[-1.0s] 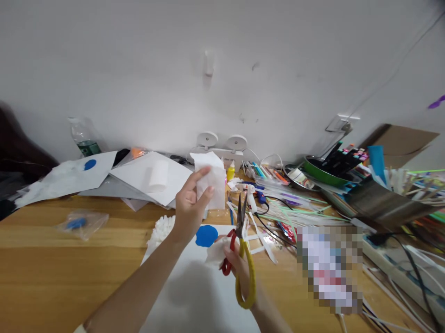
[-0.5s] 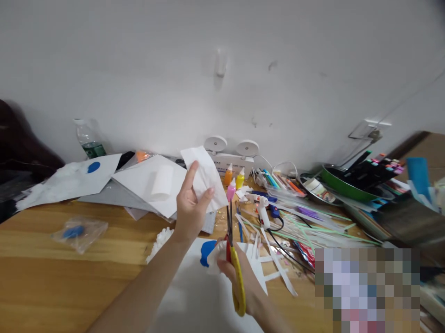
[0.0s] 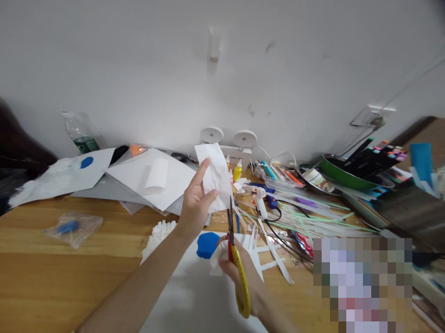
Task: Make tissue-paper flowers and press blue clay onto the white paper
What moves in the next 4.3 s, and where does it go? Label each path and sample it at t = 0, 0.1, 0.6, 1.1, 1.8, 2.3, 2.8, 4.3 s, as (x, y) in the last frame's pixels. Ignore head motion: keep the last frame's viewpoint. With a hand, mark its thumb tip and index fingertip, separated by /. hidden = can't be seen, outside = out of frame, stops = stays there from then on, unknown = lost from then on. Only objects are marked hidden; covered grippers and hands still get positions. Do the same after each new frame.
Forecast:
folded white tissue sheet: (216, 176) (218, 177) (220, 180) (223, 182) (226, 183) (226, 184) (227, 185) (208, 174)
scissors with yellow and red handles: (234, 250) (234, 249) (237, 246) (238, 245) (240, 246) (240, 247) (236, 245) (233, 234)
small crumpled white tissue piece: (218, 257) (219, 256) (221, 258) (223, 260) (226, 270) (229, 275) (218, 255) (246, 234)
left hand: (218, 189)/(209, 158) (220, 191)/(213, 161) (223, 192)/(213, 163) (224, 193)/(218, 163) (223, 190)/(220, 164) (223, 188)/(221, 163) (228, 191)/(222, 165) (199, 172)/(199, 156)
right hand: (223, 262)/(218, 250) (224, 261)/(219, 248) (226, 260)/(221, 248) (226, 258)/(222, 249) (226, 255)/(227, 261) (225, 252)/(229, 263) (221, 261)/(225, 263) (224, 252)/(235, 242)

